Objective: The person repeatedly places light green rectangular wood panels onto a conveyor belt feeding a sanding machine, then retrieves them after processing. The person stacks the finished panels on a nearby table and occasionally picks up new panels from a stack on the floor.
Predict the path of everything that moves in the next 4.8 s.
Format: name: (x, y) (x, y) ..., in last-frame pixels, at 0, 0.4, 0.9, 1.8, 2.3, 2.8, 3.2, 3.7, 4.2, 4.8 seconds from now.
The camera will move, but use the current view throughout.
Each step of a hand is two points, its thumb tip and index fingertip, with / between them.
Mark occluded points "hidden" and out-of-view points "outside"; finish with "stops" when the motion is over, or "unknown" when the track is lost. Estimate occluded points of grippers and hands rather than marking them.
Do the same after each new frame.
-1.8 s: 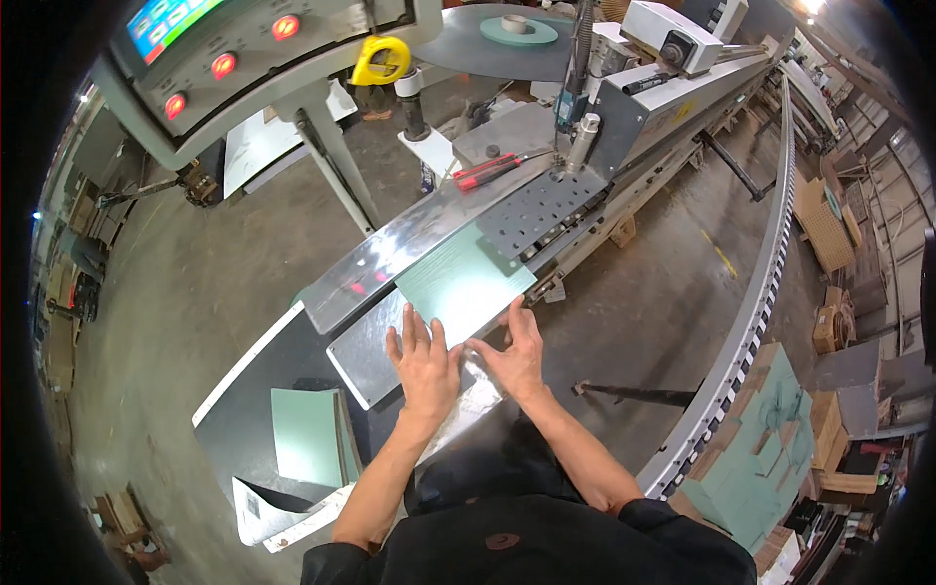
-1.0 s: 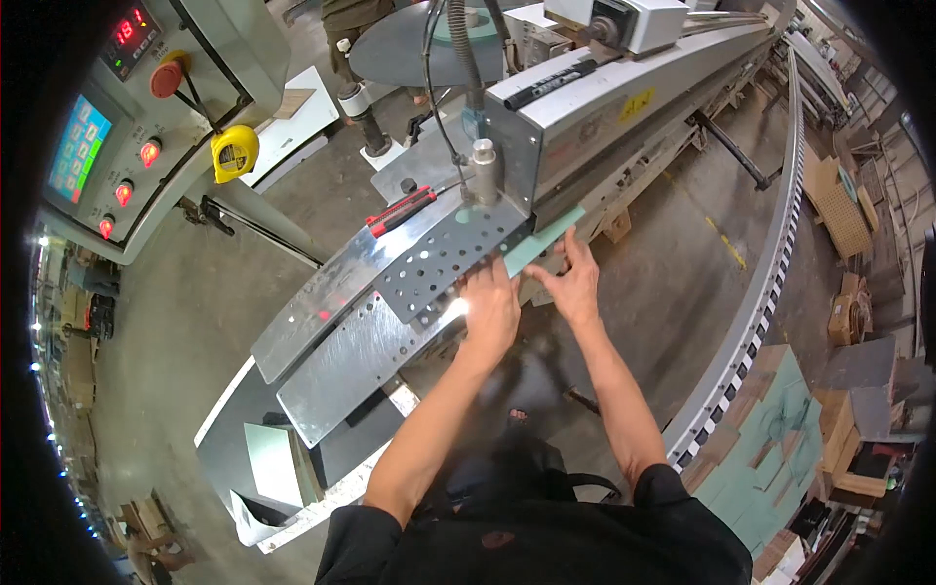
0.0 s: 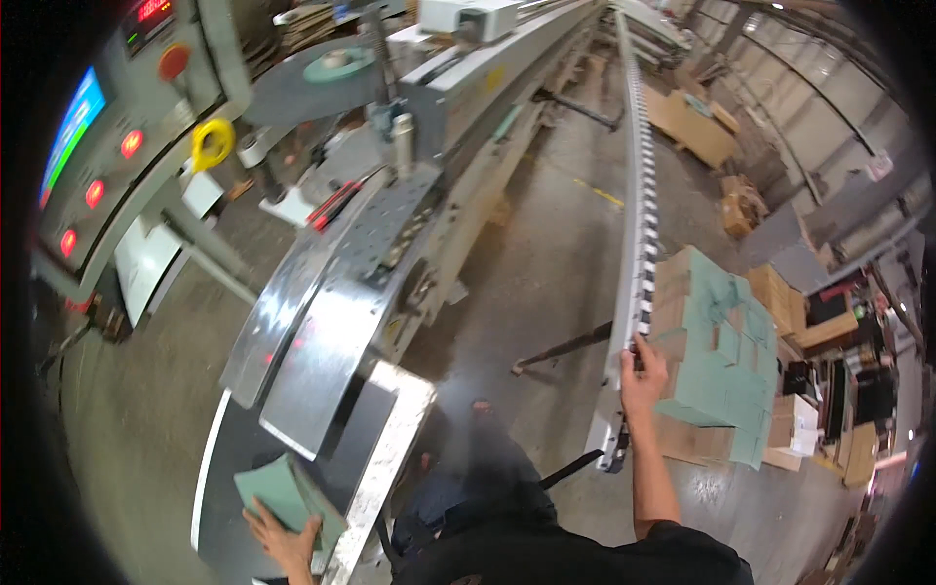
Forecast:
light green wood panel: (275, 494) (293, 462) (313, 359) (316, 352) (322, 291) (403, 164) (468, 137) (424, 180) stops
light green wood panel: hidden (278, 507) (278, 507) (278, 507) (278, 507) (278, 507) (278, 507) (278, 509) (277, 507) (321, 353)
left hand: (316, 519)/(254, 494) (340, 500)/(273, 454) (361, 396)/(325, 361) (343, 428)/(312, 402) (366, 390)/(335, 362) (412, 302)/(386, 281) (443, 246)/(421, 229) (333, 482)/(273, 485) (323, 524)/(268, 523) (351, 404)/(316, 377)
right hand: (625, 353)/(636, 335) (467, 400)/(464, 372) (372, 394)/(378, 351) (352, 415)/(376, 357) (377, 378)/(396, 314) (421, 292)/(434, 245) (451, 233)/(465, 201) (467, 254)/(468, 234) (434, 337)/(426, 315) (380, 396)/(379, 356)

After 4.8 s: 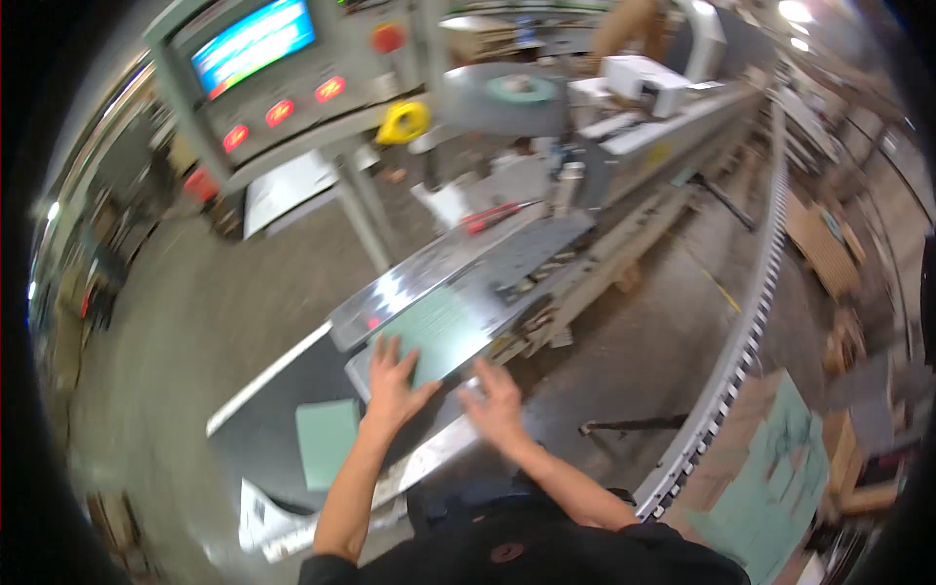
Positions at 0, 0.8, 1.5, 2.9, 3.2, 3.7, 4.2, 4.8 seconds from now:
light green wood panel: (431, 333) (425, 346) (450, 322) (680, 197) (729, 205) (729, 205) hidden hidden
light green wood panel: (328, 442) (328, 442) (328, 442) hidden hidden hidden (329, 419) (425, 367)
left hand: (432, 388)/(412, 353) (411, 400)/(392, 368) (416, 398)/(404, 361) (563, 299)/(555, 270) (413, 390)/(375, 364) (361, 454)/(313, 422) (345, 455)/(302, 424) (428, 420)/(420, 352)
right hand: (461, 392)/(475, 359) (423, 395)/(475, 352) (431, 393)/(481, 349) (575, 271)/(610, 238) (555, 306)/(576, 284) (512, 370)/(524, 345) (519, 384)/(529, 362) (492, 407)/(496, 380)

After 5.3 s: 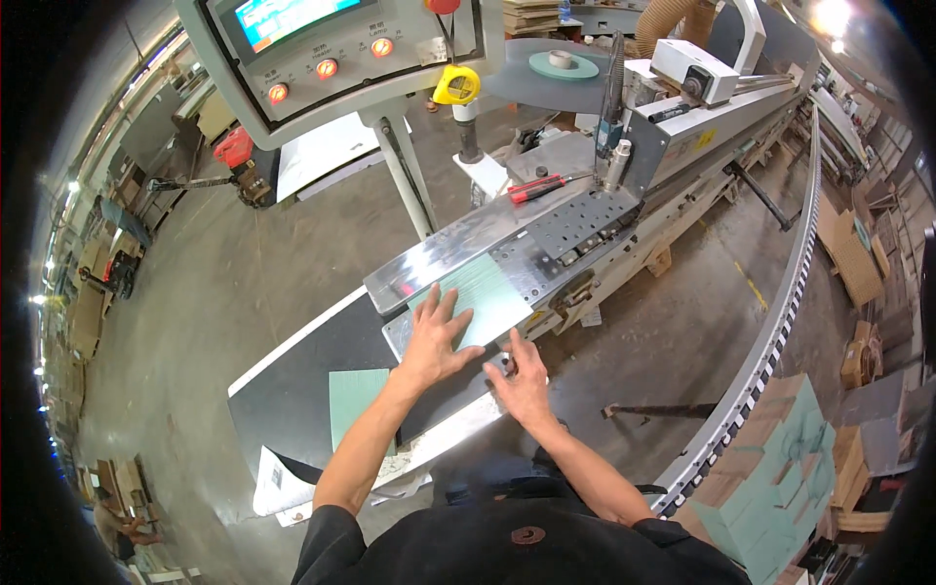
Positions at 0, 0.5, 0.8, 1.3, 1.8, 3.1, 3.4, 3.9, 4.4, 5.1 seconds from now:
light green wood panel: (471, 303) (478, 305) (482, 298) (523, 258) (608, 206) (713, 181) (713, 181) hidden hidden hidden
light green wood panel: (358, 405) (358, 405) (358, 405) (358, 405) (358, 405) (364, 400) (357, 407) (480, 317) (478, 304) (468, 309)
left hand: (477, 355)/(467, 311) (444, 375)/(426, 338) (441, 375)/(425, 339) (478, 354)/(464, 316) (555, 304)/(542, 276) (403, 428)/(348, 397) (389, 432)/(343, 404) (489, 366)/(478, 306) (487, 350)/(465, 311) (440, 374)/(423, 337)
right hand: (487, 368)/(513, 328) (459, 369)/(513, 325) (457, 369)/(512, 327) (493, 350)/(546, 304) (567, 299)/(608, 255) (552, 338)/(563, 312) (555, 356)/(563, 331) (546, 366)/(549, 340) (500, 364)/(515, 335) (454, 369)/(508, 329)

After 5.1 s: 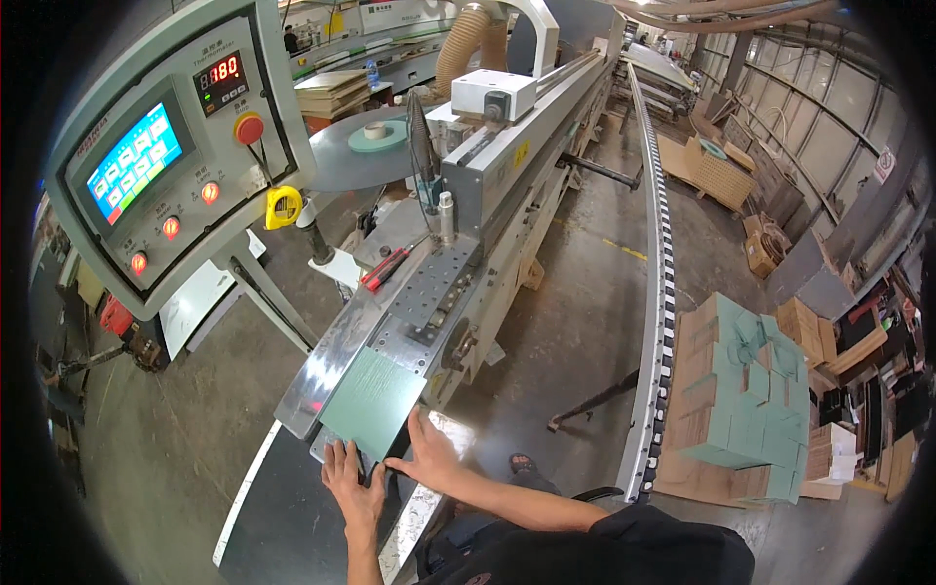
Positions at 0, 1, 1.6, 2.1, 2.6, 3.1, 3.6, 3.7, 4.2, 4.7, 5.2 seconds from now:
light green wood panel: (371, 404) (412, 341) (486, 278) (517, 228) hidden hidden hidden hidden hidden hidden hidden
left hand: (379, 470)/(348, 445) (418, 409)/(399, 378) (466, 326)/(451, 306) (504, 359)/(498, 331) (593, 549)/(595, 544) (649, 516)/(639, 510) (669, 469)/(663, 467) (674, 469)/(668, 467) (708, 489)/(707, 487) (719, 483)/(723, 473) (723, 487)/(728, 474)
right hand: (389, 460)/(416, 405) (429, 404)/(453, 341) (473, 321)/(490, 276) (489, 279)/(512, 261) (642, 497)/(665, 470) (683, 537)/(684, 532) (689, 513)/(682, 516) (692, 513)/(684, 518) (715, 524)/(711, 528) (728, 505)/(723, 509) (726, 500)/(724, 502)

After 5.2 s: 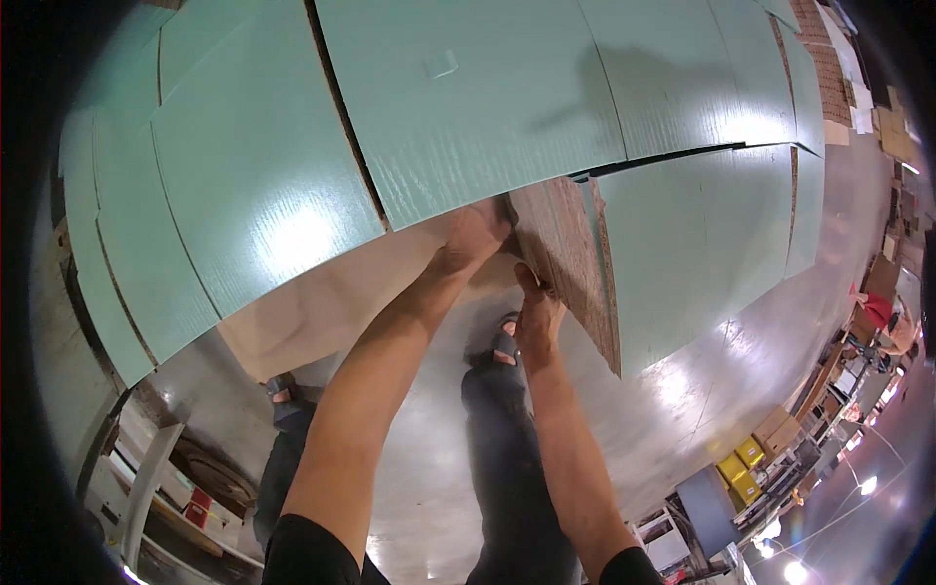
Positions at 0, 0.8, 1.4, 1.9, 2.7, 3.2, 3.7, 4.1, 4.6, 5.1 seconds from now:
stack of light green wood panels: (643, 260) (641, 258) (602, 290) (522, 317) (548, 293) (470, 362) (489, 359) (498, 375) (477, 490) outside
left hand: (496, 215)/(493, 170) (488, 206)/(487, 174) (472, 231)/(462, 197) (410, 252)/(419, 234) (446, 296)/(482, 268) (400, 346)/(441, 298) (411, 346)/(437, 296) (400, 373)/(439, 332) (356, 453)/(398, 412) outside
right hand: (518, 267)/(534, 256) (526, 276)/(536, 266) (481, 307)/(490, 293) (572, 326)/(565, 306) (615, 308)/(609, 287) (418, 276)/(421, 240) (543, 307)/(544, 264) (620, 324)/(618, 290) (655, 499)/(659, 428) unknown

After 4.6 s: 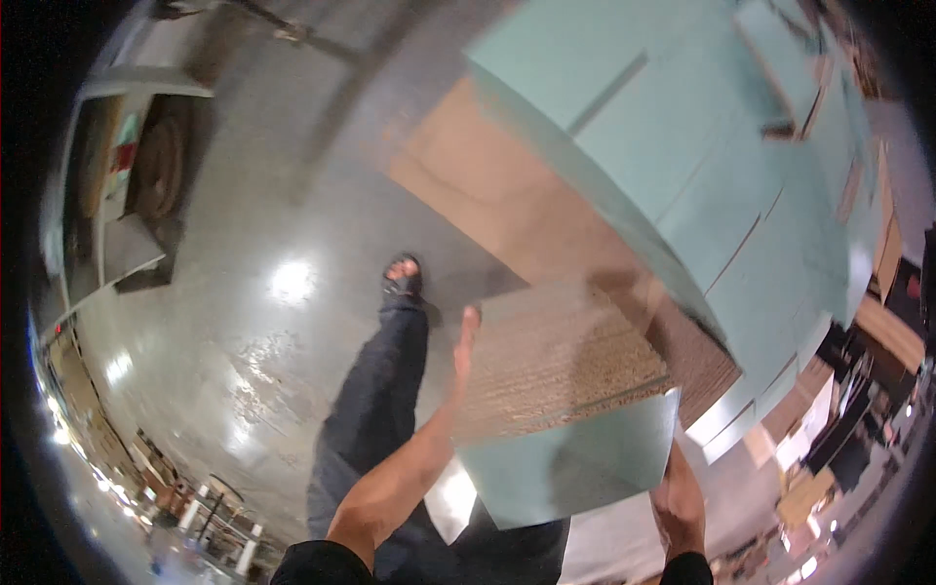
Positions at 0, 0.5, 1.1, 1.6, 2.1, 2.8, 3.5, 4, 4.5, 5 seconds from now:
stack of light green wood panels: (567, 407) (402, 546) hidden hidden hidden hidden hidden hidden hidden hidden
left hand: (470, 315)/(511, 323) (206, 378)/(274, 377) (70, 384)/(69, 356) unknown
right hand: (673, 452)/(672, 432) outside/(630, 581) unknown

